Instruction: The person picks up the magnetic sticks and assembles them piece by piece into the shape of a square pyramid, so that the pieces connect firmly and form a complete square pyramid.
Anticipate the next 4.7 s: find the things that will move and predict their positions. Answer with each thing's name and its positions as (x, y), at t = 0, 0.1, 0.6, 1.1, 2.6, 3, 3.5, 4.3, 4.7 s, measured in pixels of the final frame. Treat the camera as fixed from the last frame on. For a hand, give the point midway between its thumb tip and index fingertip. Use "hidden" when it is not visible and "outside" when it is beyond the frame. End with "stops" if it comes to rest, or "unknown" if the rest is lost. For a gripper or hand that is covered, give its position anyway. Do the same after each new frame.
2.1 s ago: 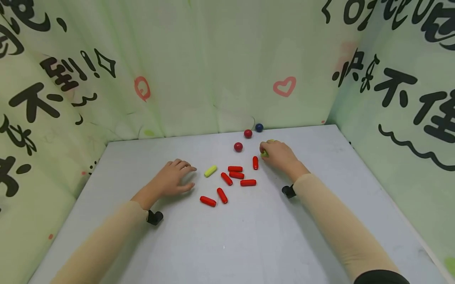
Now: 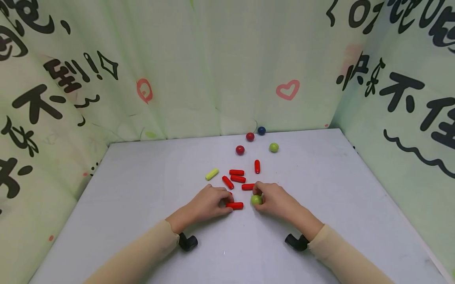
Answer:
green magnetic ball: (257, 200) (256, 200) (254, 202) (252, 201) (250, 202) (247, 201) (245, 201) (231, 199) (228, 201)
green magnetic ball: (274, 148) (274, 148) (274, 148) (274, 148) (275, 149) (273, 149) (273, 154) (273, 175) (268, 191)
red magnetic stick: (235, 206) (236, 206) (238, 205) (238, 204) (241, 210) (252, 215) (257, 197) (245, 197) (241, 198)
left hand: (239, 206) (239, 205) (242, 204) (242, 203) (254, 199) (252, 200) (251, 199) (239, 198) (235, 199)
right hand: (260, 199) (259, 199) (257, 200) (256, 200) (281, 151) (279, 149) (277, 153) (275, 174) (269, 192)

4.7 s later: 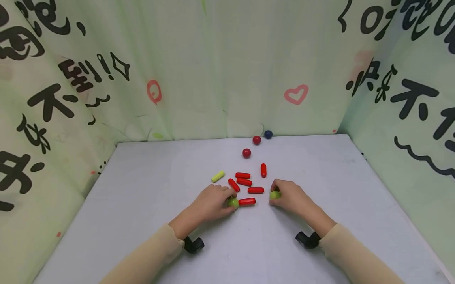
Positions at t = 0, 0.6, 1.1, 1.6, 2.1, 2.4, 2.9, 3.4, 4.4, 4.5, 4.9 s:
green magnetic ball: (233, 204) (233, 205) (232, 204) (232, 211) (232, 218) (232, 222) (234, 226) (239, 226) stops
green magnetic ball: (275, 196) (262, 202) (260, 201) (261, 203) (258, 205) (252, 203) (243, 199) (240, 196) stops
red magnetic ball: (247, 153) (247, 153) (247, 153) (247, 153) (247, 153) (247, 153) (247, 153) (247, 153) (247, 153) (247, 153) (258, 153)
red magnetic stick: (247, 202) (246, 203) (246, 203) (250, 203) (248, 206) (242, 213) (239, 213) stops
red magnetic stick: (256, 190) (256, 190) (256, 190) (256, 190) (260, 189) (264, 195) (261, 199) (252, 197) stops
left hand: (241, 203) (240, 205) (242, 203) (262, 201) (262, 203) (259, 201) (250, 197) stops
right hand: (275, 196) (262, 202) (260, 200) (263, 185) (266, 190) (270, 196) (267, 199) (259, 195) (258, 163) (257, 159) (264, 152)

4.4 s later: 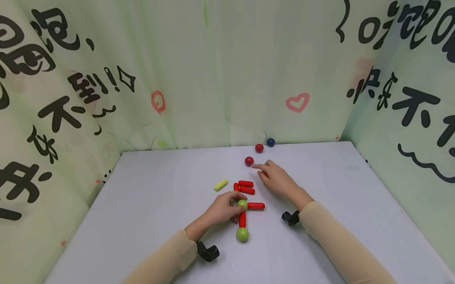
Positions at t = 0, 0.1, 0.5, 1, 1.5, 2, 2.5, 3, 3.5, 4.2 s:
green magnetic ball: (242, 235) (242, 235) (242, 235) (242, 235) (242, 235) (243, 235) (242, 235) (255, 244) (272, 250) (273, 250)
green magnetic ball: (242, 205) (243, 206) (242, 206) (241, 205) (242, 205) (242, 205) (241, 206) (238, 215) (241, 237) (241, 236)
red magnetic ball: (249, 161) (249, 161) (260, 162) (281, 169) (283, 186) (269, 205) (269, 206) (257, 199) (245, 207) (244, 207)
red magnetic stick: (242, 219) (242, 220) (242, 220) (242, 219) (242, 220) (242, 220) (242, 220) (246, 229) (256, 243) (255, 242)
red magnetic stick: (257, 206) (257, 206) (257, 206) (256, 206) (255, 205) (255, 206) (255, 206) (248, 207) (243, 220) (242, 221)
red magnetic stick: (266, 178) (266, 178) (266, 178) (266, 178) (266, 178) (266, 178) (266, 178) (270, 187) (262, 206) (257, 208)
left hand: (252, 203) (252, 203) (252, 204) (251, 204) (251, 204) (251, 203) (251, 204) (247, 213) (249, 228) (253, 205)
right hand: (261, 171) (259, 167) (266, 160) (283, 171) (283, 188) (268, 203) (272, 184) (280, 189) (272, 205) (271, 235)

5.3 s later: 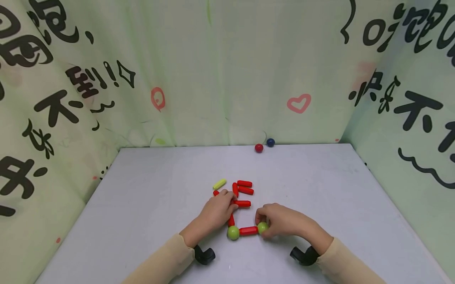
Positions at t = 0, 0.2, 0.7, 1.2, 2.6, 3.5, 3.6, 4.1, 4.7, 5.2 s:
green magnetic ball: (263, 228) (263, 228) (264, 228) (263, 227) (265, 229) (265, 229) (265, 229) (264, 229) (264, 239) (264, 241)
green magnetic ball: (233, 233) (233, 233) (235, 232) (234, 232) (235, 233) (238, 243) (238, 243) (238, 245) (233, 240) (232, 240)
red magnetic ball: hidden hidden hidden hidden (232, 204) (226, 209) (225, 210) hidden hidden (232, 208)
red magnetic ball: (259, 148) (259, 148) (259, 148) (259, 148) (259, 148) (259, 148) (259, 148) (258, 148) (263, 158) (269, 184)
red magnetic stick: (231, 219) (231, 219) (232, 218) (232, 219) (231, 219) (229, 228) (229, 228) (231, 233) (232, 227) (233, 226)
red magnetic stick: (217, 194) (217, 193) (222, 188) (225, 187) (204, 186) stops
left hand: (243, 203) (243, 204) (243, 204) (246, 200) (243, 202) (237, 209) (236, 211) (240, 223) (242, 216) (245, 211)
right hand: (265, 230) (265, 230) (266, 229) (263, 227) (251, 205) (272, 163) (272, 157) (266, 151) (267, 160) (269, 186)

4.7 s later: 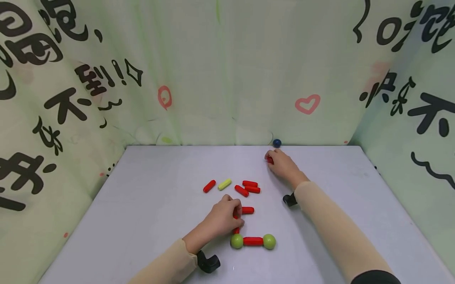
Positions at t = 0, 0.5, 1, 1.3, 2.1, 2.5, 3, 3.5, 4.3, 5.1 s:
green magnetic ball: (269, 241) (269, 243) (273, 239) (273, 236) (271, 226) (264, 213) stops
green magnetic ball: (237, 241) (236, 241) (241, 240) (241, 237) (246, 243) (261, 246) stops
red magnetic ball: hidden (237, 209) (237, 209) (235, 207) (232, 224) (231, 233) stops
red magnetic ball: (269, 159) (274, 186) (265, 204) (260, 199) (249, 200) (238, 205) stops
red magnetic stick: (253, 241) (253, 242) (257, 240) (257, 237) (259, 234) (262, 228) (263, 231) (263, 231) (263, 231) (264, 227)
red magnetic stick: (237, 228) (237, 227) (239, 226) (239, 224) (237, 228) (246, 239) stops
red magnetic stick: (247, 211) (250, 209) (250, 208) (248, 204) (240, 207) (234, 219) stops
red magnetic stick: (242, 191) (242, 191) (242, 191) (242, 191) (241, 191) (228, 196) (228, 195) (230, 190) (250, 203) (252, 208)
left hand: (247, 217) (250, 212) (250, 210) (248, 207) (243, 210) (240, 211) (242, 208) (242, 207) (243, 208) (247, 203)
right hand: (272, 161) (274, 188) (265, 205) (263, 199) (277, 226) (271, 208) (240, 194) (239, 193) (260, 204) (264, 211)

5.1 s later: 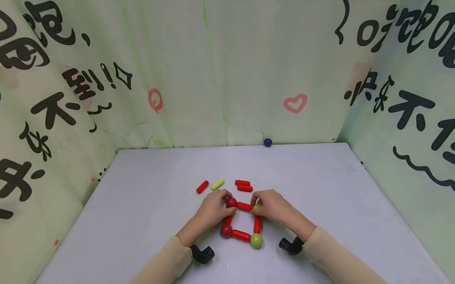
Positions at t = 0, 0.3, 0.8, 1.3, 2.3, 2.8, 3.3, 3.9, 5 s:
green magnetic ball: (257, 208) (254, 200) stops
green magnetic ball: (257, 241) (258, 229) (259, 228) (254, 228) (258, 225) stops
red magnetic stick: (257, 224) (257, 214) (256, 213) (254, 214) (256, 210) stops
red magnetic stick: (241, 235) (243, 227) (243, 227) (239, 226) (243, 224) stops
red magnetic stick: (245, 207) (241, 200) stops
red magnetic stick: (245, 189) (245, 189) (245, 189) (245, 189) (245, 189) (243, 188) (252, 181) (257, 186) (258, 188)
left hand: (240, 202) (238, 198) (238, 218) (235, 220) (234, 209) (234, 208) (235, 208) (236, 208) (241, 184)
right hand: (257, 209) (255, 200) (257, 219) (255, 224) (255, 187) (253, 188) (257, 176) (261, 188) (260, 195)

